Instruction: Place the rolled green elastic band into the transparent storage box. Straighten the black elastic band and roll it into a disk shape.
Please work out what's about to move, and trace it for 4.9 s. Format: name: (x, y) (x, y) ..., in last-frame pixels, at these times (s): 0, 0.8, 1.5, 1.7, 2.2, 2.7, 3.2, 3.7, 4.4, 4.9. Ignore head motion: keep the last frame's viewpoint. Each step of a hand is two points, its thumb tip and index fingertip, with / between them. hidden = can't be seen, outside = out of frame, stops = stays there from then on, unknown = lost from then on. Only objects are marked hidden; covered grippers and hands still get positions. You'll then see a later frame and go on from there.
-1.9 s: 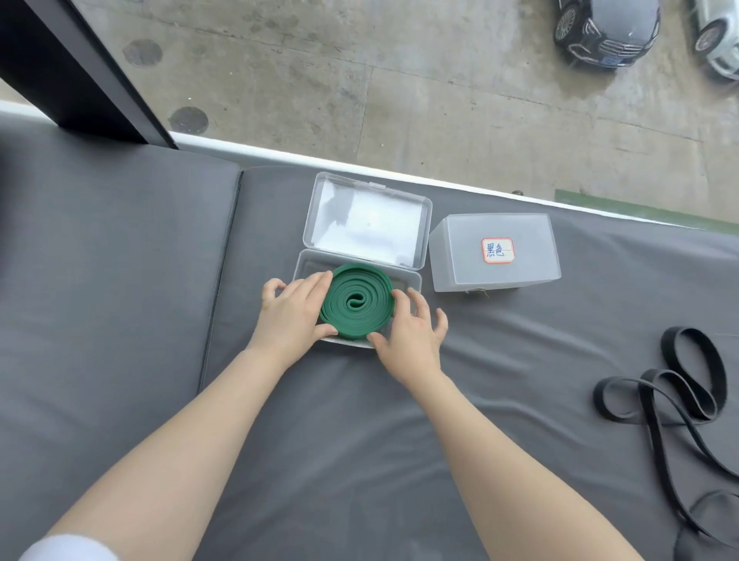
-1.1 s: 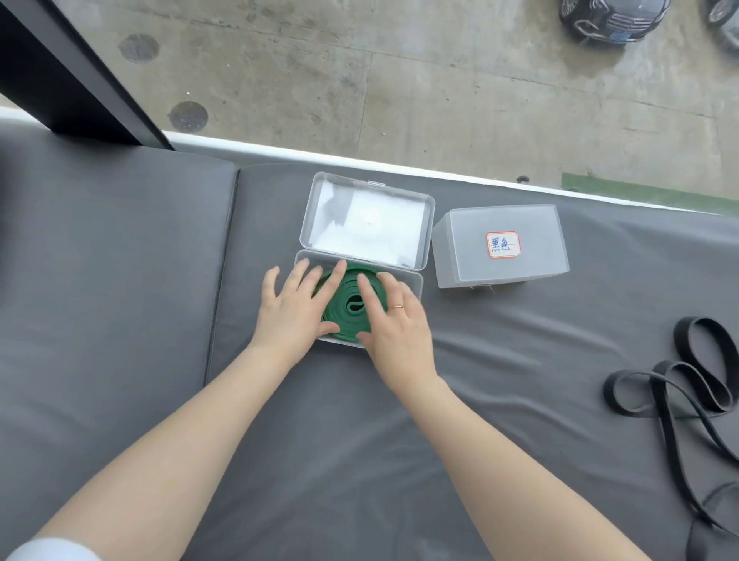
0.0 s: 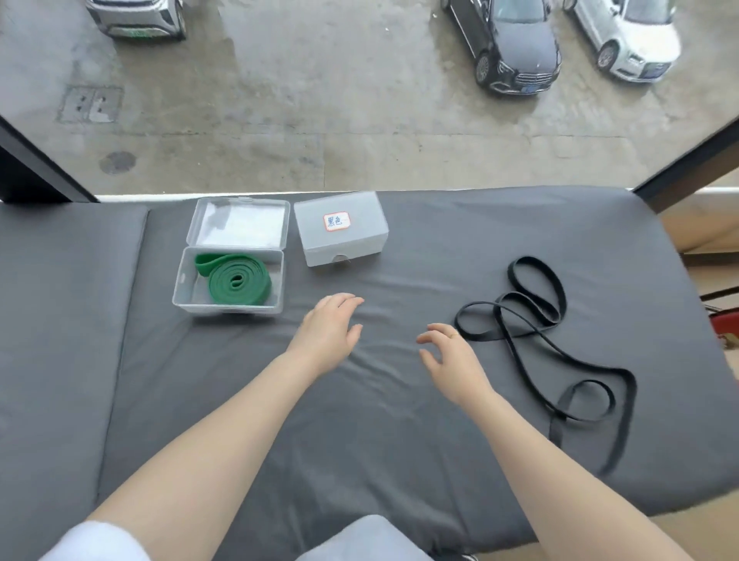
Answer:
black elastic band: (537, 333) (517, 344) (523, 374) (493, 374) (485, 371) (514, 380) (510, 353) (543, 357) outside outside
left hand: (357, 321)/(360, 295) (551, 419)/(551, 400) (470, 530)/(486, 522) (407, 505)/(407, 495) (487, 395)/(485, 358) (518, 399)/(511, 380) (529, 334)/(527, 311) (583, 364)/(582, 357) unknown
right hand: (422, 348)/(415, 340) (602, 431)/(589, 422) (514, 546)/(496, 530) (506, 522)/(485, 502) (543, 384)/(525, 363) (617, 388)/(619, 362) (563, 356)/(550, 342) (591, 372)/(578, 342) outside unknown

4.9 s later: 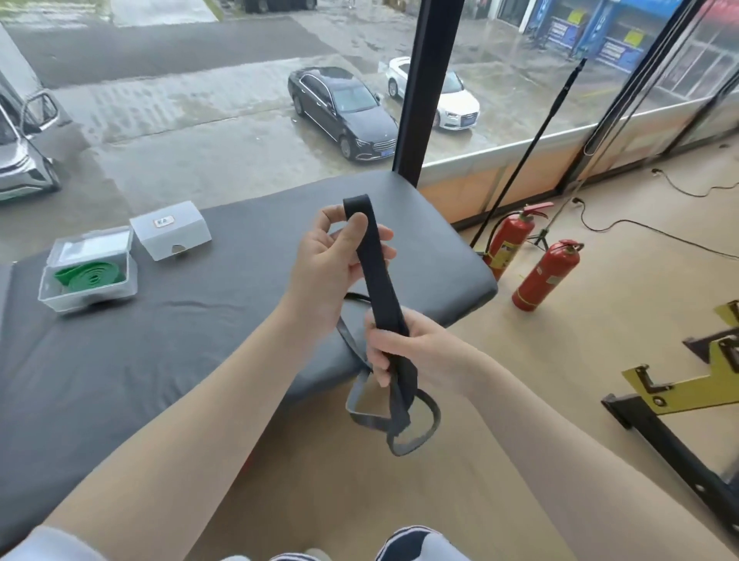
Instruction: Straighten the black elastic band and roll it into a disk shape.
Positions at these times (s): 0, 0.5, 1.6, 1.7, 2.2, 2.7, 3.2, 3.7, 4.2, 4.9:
black elastic band: (388, 315) (421, 292) (210, 290) (204, 299) (277, 300) (312, 293) (304, 216) (264, 226) (246, 241) (255, 256)
left hand: (363, 217)/(364, 219) (417, 242)/(424, 238) (144, 327)/(144, 327) (142, 340)/(141, 342) (261, 306)/(277, 285) (300, 307)/(300, 306) (293, 241)/(277, 231) (216, 309)/(196, 296) (153, 343)/(150, 336) (226, 354)/(233, 355)
right hand: (361, 337)/(375, 342) (417, 306)/(407, 300) (211, 276)/(212, 282) (212, 287)/(212, 288) (350, 292)/(340, 288) (369, 241)/(369, 241) (390, 202)/(396, 209) (283, 277)/(278, 282) (220, 317)/(222, 317) (247, 352)/(256, 352)

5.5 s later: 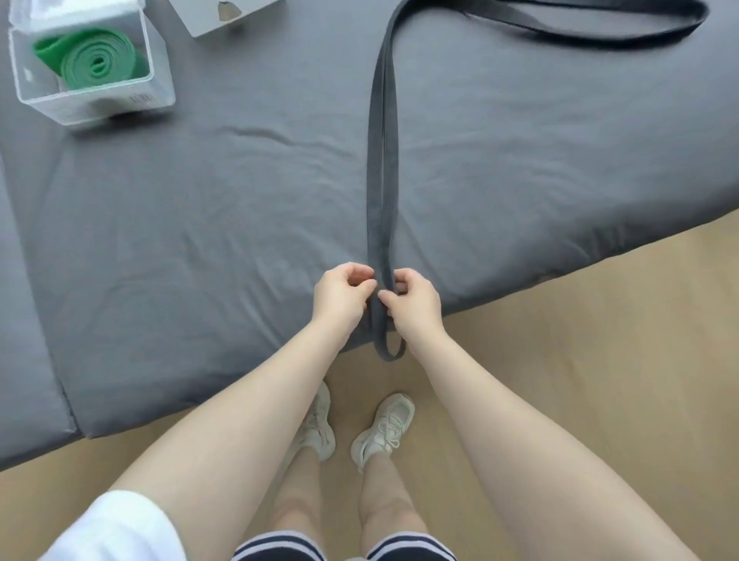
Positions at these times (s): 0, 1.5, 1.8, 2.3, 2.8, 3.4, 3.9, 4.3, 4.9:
black elastic band: (382, 116) (371, 187) (372, 193) (371, 202) (371, 199) (376, 186) (378, 166) (379, 151) (384, 99)
left hand: (369, 280)/(374, 272) (342, 321)/(351, 318) (347, 334)/(353, 323) (346, 334)/(349, 329) (344, 331)/(350, 324) (352, 305)/(354, 307) (356, 282)/(355, 284) (364, 286)/(364, 278) (374, 270)/(364, 270)
right hand: (378, 290)/(380, 279) (349, 333)/(348, 328) (355, 327)/(369, 325) (358, 329)/(367, 331) (353, 321)/(357, 322) (370, 310)/(362, 306) (373, 298)/(368, 287) (382, 279)/(374, 286) (369, 290)/(374, 270)

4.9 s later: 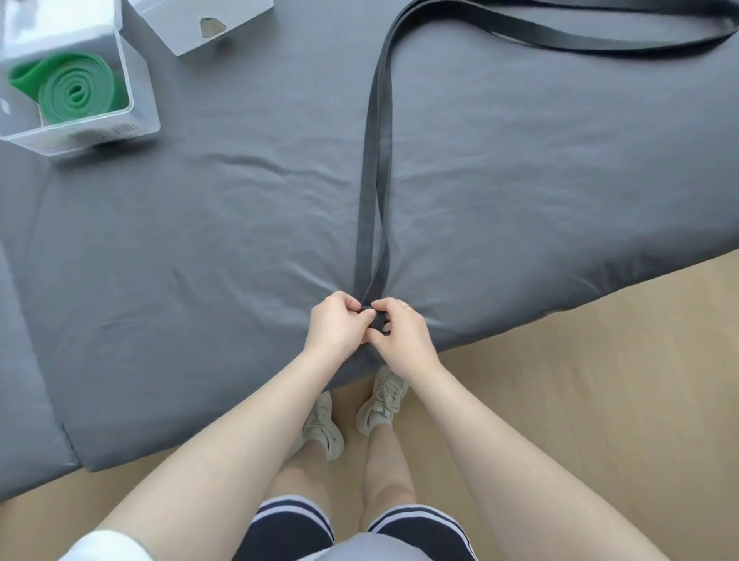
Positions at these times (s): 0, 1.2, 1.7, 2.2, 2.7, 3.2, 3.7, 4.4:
black elastic band: (379, 127) (374, 122) (373, 114) (372, 95) (374, 82) (381, 54) (385, 38) (384, 48)
left hand: (370, 309)/(360, 307) (350, 303)/(356, 290) (356, 271)/(350, 265) (346, 282)/(353, 244) (362, 259)/(355, 221) (373, 219)/(356, 214) (364, 201)/(376, 195) (363, 212)/(361, 189)
right hand: (365, 329)/(371, 305) (346, 292)/(366, 286) (355, 288)/(371, 265) (353, 239)/(371, 248) (364, 216)/(374, 233) (370, 231)/(372, 214) (365, 215)/(374, 198) (360, 223)/(365, 197)

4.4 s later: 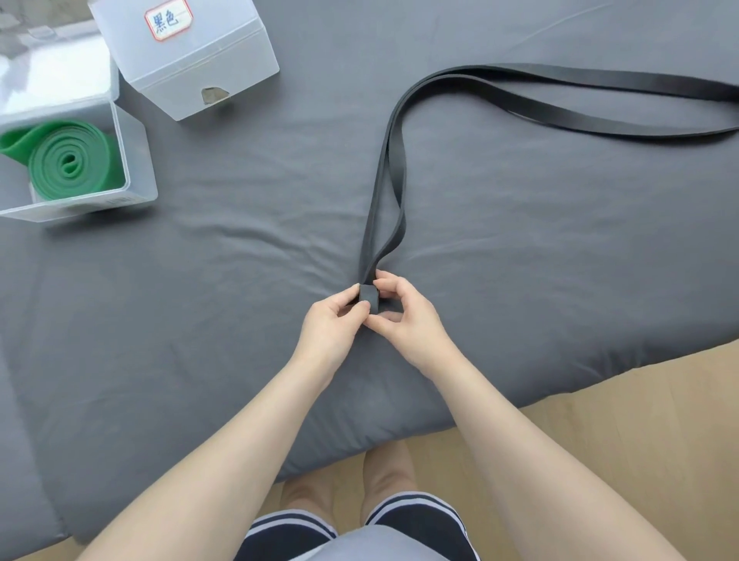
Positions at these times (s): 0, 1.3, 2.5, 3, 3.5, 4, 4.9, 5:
black elastic band: (394, 139) (397, 144) (286, 305) (284, 314) (249, 327) (194, 325) (330, 304) (352, 315)
left hand: (366, 302)/(365, 275) (363, 297)/(361, 297) (291, 326)/(279, 283) (281, 302)/(270, 305) (245, 314)/(240, 306) (180, 306)/(176, 297) (318, 304)/(313, 286) (357, 316)/(353, 298)
right hand: (363, 314)/(369, 281) (361, 312)/(353, 283) (282, 299)/(295, 282) (289, 303)/(302, 288) (261, 322)/(270, 298) (222, 327)/(228, 275) (347, 278)/(315, 249) (357, 289)/(317, 268)

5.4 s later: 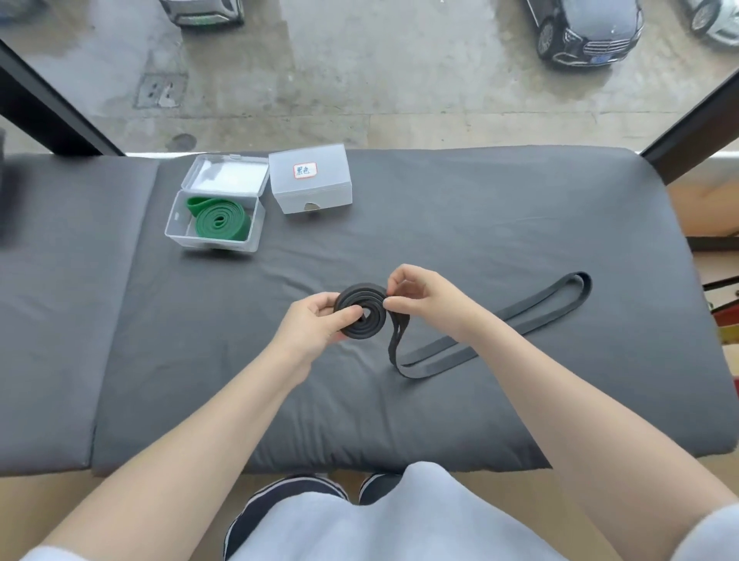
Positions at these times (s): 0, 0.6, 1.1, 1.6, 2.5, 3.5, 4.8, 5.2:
black elastic band: (363, 311) (347, 288) (350, 266) (351, 286) (301, 274) (331, 271) (336, 245) (367, 295)
left hand: (362, 311)/(360, 303) (344, 285)/(350, 278) (345, 268)/(350, 265) (350, 289)/(355, 283) (302, 270)/(313, 251) (328, 262)/(336, 251) (328, 247)/(324, 235) (372, 289)/(376, 262)
right hand: (380, 303)/(388, 296) (367, 280)/(364, 272) (357, 255)/(351, 242) (348, 270)/(340, 238) (347, 260)/(334, 238) (329, 249)/(328, 219) (352, 244)/(351, 222) (379, 280)/(363, 249)

